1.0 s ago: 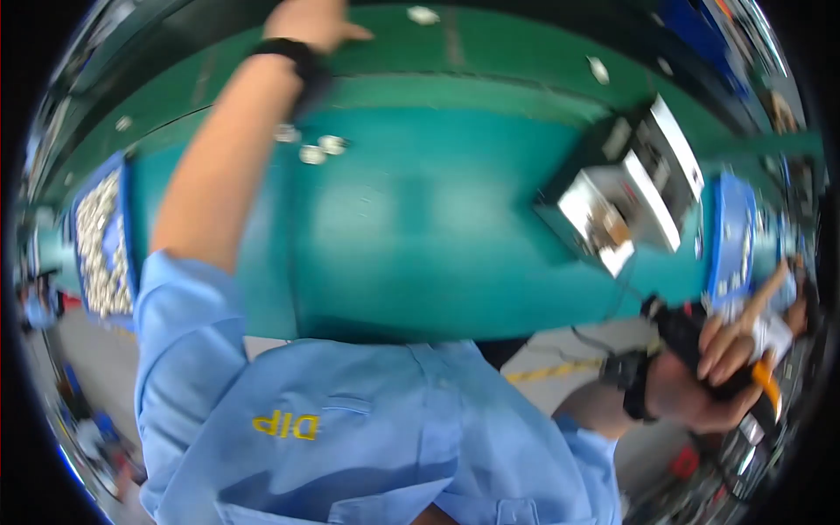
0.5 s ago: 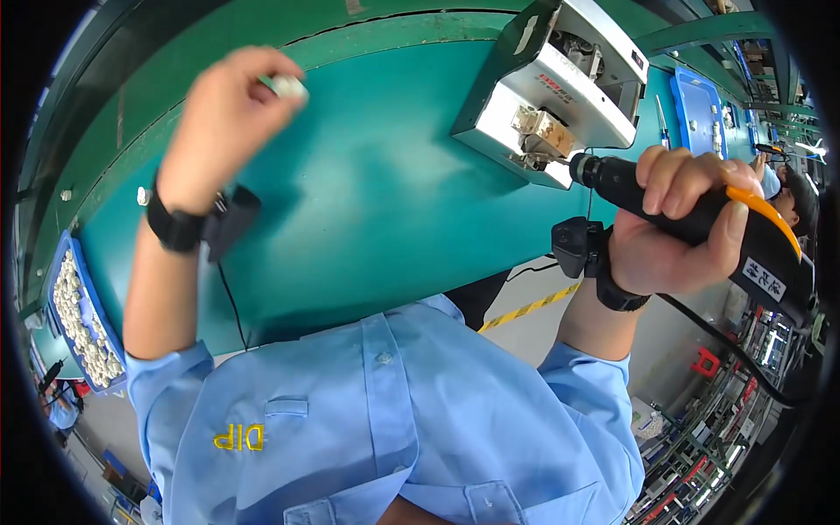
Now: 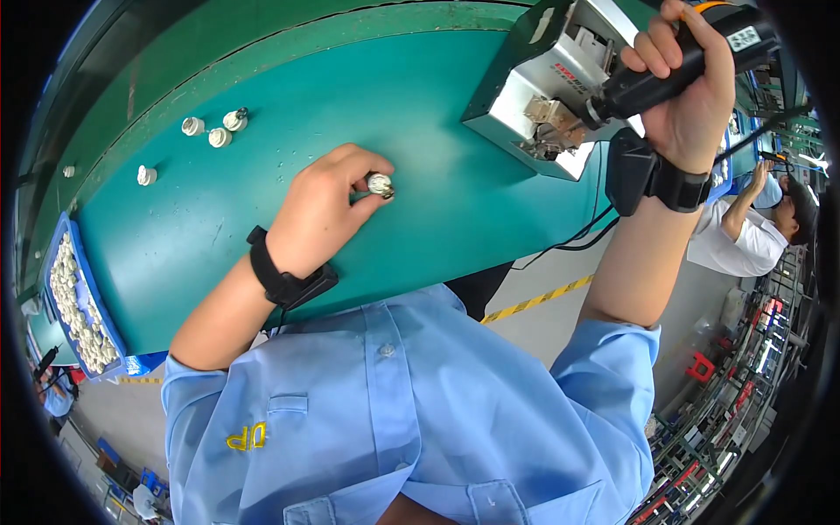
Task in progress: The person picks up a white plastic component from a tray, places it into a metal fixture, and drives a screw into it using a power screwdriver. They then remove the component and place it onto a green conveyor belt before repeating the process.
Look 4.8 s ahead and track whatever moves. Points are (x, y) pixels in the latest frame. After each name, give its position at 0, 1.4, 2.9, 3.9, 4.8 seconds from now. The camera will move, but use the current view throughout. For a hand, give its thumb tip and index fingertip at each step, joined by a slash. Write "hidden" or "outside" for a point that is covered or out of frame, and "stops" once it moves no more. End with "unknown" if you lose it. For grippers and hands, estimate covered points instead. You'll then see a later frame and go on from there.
black and orange power screwdriver: (682, 66) (516, 215) (573, 196) (668, 246) (722, 264)
white plastic component: (381, 185) (419, 196) (411, 193) (386, 92) (243, 6)
white plastic component: (68, 172) (68, 172) (68, 172) (68, 172) (118, 80)
left hand: (382, 197)/(388, 180) (420, 206)/(417, 192) (414, 205)/(409, 186) (379, 110)/(378, 94) (120, 87)/(119, 80)
right hand: (704, 38)/(675, 23) (592, 236)/(514, 120) (670, 165)/(596, 103) (761, 298)/(745, 218) (785, 297)/(789, 216)

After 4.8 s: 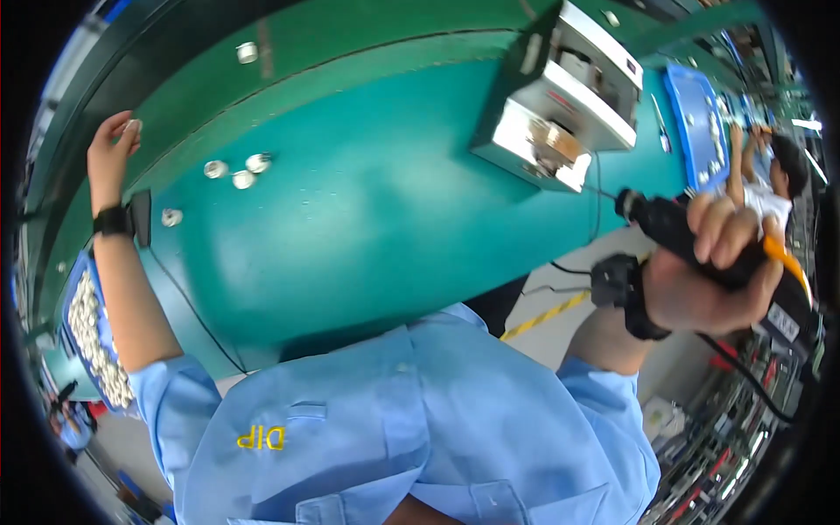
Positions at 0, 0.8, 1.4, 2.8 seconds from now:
black and orange power screwdriver: (715, 256) (678, 132) (698, 180) (516, 243)
white plastic component: (135, 126) (402, 224) (415, 227) (427, 224)
left hand: (133, 131)/(130, 124) (401, 236)/(404, 218) (417, 237)/(418, 220) (431, 235)/(429, 218)
right hand: (778, 275)/(773, 202) (703, 108)/(665, 91) (747, 167)/(709, 119) (575, 227)/(492, 178)

